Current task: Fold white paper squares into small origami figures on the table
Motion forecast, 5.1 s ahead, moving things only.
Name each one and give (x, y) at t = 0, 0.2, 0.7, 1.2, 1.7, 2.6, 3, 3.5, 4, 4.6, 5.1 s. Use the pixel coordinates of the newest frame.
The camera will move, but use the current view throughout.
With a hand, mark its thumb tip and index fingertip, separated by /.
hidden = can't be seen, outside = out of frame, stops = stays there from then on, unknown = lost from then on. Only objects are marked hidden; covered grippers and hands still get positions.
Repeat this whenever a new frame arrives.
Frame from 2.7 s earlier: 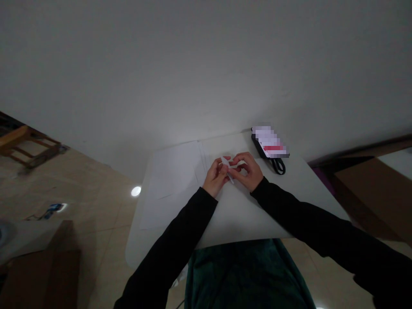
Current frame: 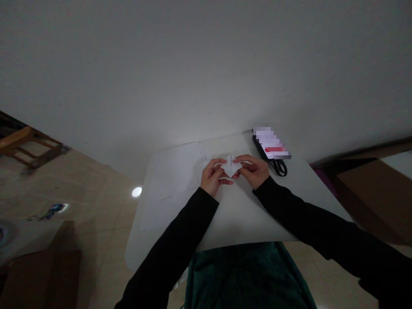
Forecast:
small white origami figure: (230, 167) (229, 166) (231, 171) (233, 168) (232, 171) (231, 173) (230, 176) (230, 178) (226, 180) (233, 181) (230, 180)
left hand: (226, 167)/(224, 162) (223, 163)/(223, 162) (236, 173)/(230, 168) (233, 171)/(229, 162) (235, 178)/(233, 166) (232, 172)/(230, 171) (232, 172)/(228, 173) (232, 175)/(230, 174) (226, 182)/(222, 178) (230, 182)/(228, 181) (229, 183)/(226, 181)
right hand: (235, 167)/(235, 164) (232, 173)/(230, 164) (233, 167)/(233, 162) (236, 163)/(239, 166) (234, 168)/(236, 170) (231, 170)/(231, 170) (232, 171)/(234, 171) (234, 172)/(234, 173) (233, 181)/(235, 179) (237, 179)/(239, 182) (235, 178)/(233, 179)

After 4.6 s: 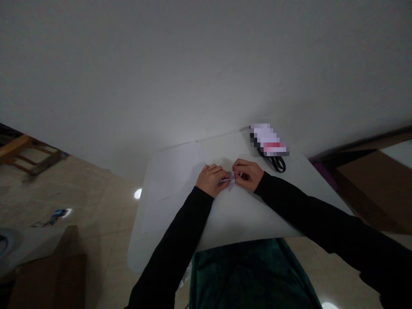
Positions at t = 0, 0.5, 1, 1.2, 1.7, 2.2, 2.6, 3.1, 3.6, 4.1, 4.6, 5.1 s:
small white origami figure: (231, 179) (229, 179) (228, 181) (228, 182) (227, 182) (227, 180) (225, 179) stops
left hand: (228, 181)/(227, 180) (227, 182)/(225, 180) (228, 181)/(224, 180) (228, 181)/(224, 180) (227, 180)/(225, 181) (226, 180)/(225, 179) (221, 179)/(224, 176) (218, 177)/(216, 179) (218, 180)/(214, 176) (222, 184)/(214, 179) (222, 182)/(216, 179) (217, 183)/(214, 179)
right hand: (235, 177)/(237, 181) (233, 177)/(232, 178) (228, 180)/(226, 175) (225, 178)/(227, 177) (225, 176)/(228, 178) (229, 177)/(228, 178) (228, 174)/(230, 177) (229, 176)/(226, 179) (229, 181)/(226, 179) (228, 180)/(230, 179) (226, 179)/(230, 181) (229, 176)/(232, 176)

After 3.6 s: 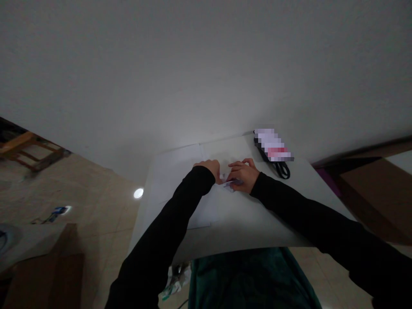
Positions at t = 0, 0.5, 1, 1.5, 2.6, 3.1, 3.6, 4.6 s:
small white origami figure: (227, 182) (227, 182) (227, 184) (226, 183) (229, 183) (228, 186) (226, 191) (225, 192)
right hand: (232, 185)/(229, 183) (231, 185)/(233, 184) (229, 184)/(233, 185) (232, 180)/(235, 181) (234, 175)/(234, 181) (231, 178)/(231, 183) (229, 179)/(231, 185) (226, 178)/(227, 184)

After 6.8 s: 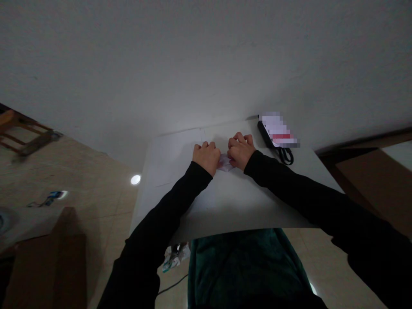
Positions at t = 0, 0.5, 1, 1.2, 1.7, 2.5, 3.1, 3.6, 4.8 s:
small white origami figure: (225, 163) (224, 163) (225, 164) (225, 166) (228, 164) (228, 164) (232, 133) (240, 129) (240, 129)
white paper sheet: (176, 157) (176, 157) (176, 157) (176, 157) (176, 157) (176, 157) (179, 160) (175, 161) (206, 150)
left hand: (220, 163)/(216, 162) (224, 163)/(219, 162) (220, 165)/(218, 164) (222, 165)/(220, 165) (222, 164)/(221, 165) (225, 164)/(222, 162) (173, 153)/(158, 146) (176, 161)/(153, 141) (195, 149)/(195, 147)
right hand: (232, 159)/(232, 160) (225, 163)/(229, 162) (232, 162)/(233, 164) (229, 164)/(229, 164) (232, 158)/(234, 165) (228, 161)/(229, 161) (225, 145)/(227, 133) (203, 214)/(194, 187) (223, 160)/(221, 143)

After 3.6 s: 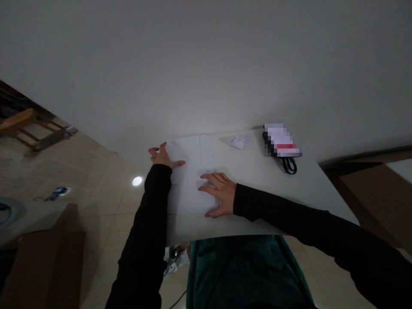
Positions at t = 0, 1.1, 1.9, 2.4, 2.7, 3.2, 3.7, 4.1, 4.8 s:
white paper sheet: (183, 163) (214, 154) (227, 156) (242, 148) (244, 148) (249, 153) (247, 151) (245, 150) (242, 148)
left hand: (183, 163)/(164, 144) (204, 153)/(202, 152) (212, 159)/(214, 153) (235, 159)/(227, 145) (234, 146)/(232, 144) (237, 149)/(238, 149) stops
right hand: (208, 216)/(200, 189) (230, 165)/(228, 149) (241, 153)/(239, 155) (247, 146)/(247, 136) (244, 150)/(244, 140) (242, 152)/(243, 147) (238, 155)/(241, 151) (237, 156)/(240, 154) (237, 159)/(240, 160)

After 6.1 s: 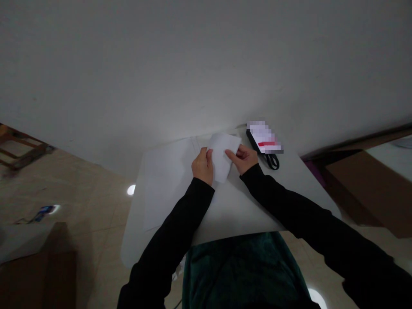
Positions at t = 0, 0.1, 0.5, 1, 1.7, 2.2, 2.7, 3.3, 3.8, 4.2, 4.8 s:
white paper sheet: (222, 154) (222, 154) (221, 155) (220, 154) (218, 153) (214, 152) (208, 150) (202, 147) (214, 153) (214, 156) (215, 161)
left hand: (211, 150)/(211, 154) (210, 150)/(211, 153) (210, 150)/(211, 151) (208, 150)/(207, 150) (204, 149)/(205, 150) (200, 147)/(201, 149) (195, 146)/(198, 149) (191, 145)/(193, 151) (201, 148)/(202, 157) (203, 150)/(203, 160) (208, 156)/(203, 168)
right hand: (225, 151)/(226, 148) (230, 145)/(231, 146) (236, 141)/(239, 139) (229, 148)/(233, 153) (218, 160)/(217, 163) (215, 164)/(214, 167) (212, 165)/(216, 178) (212, 166)/(224, 181) (219, 163)/(233, 175) (221, 158)/(233, 169) (229, 153)/(222, 141)

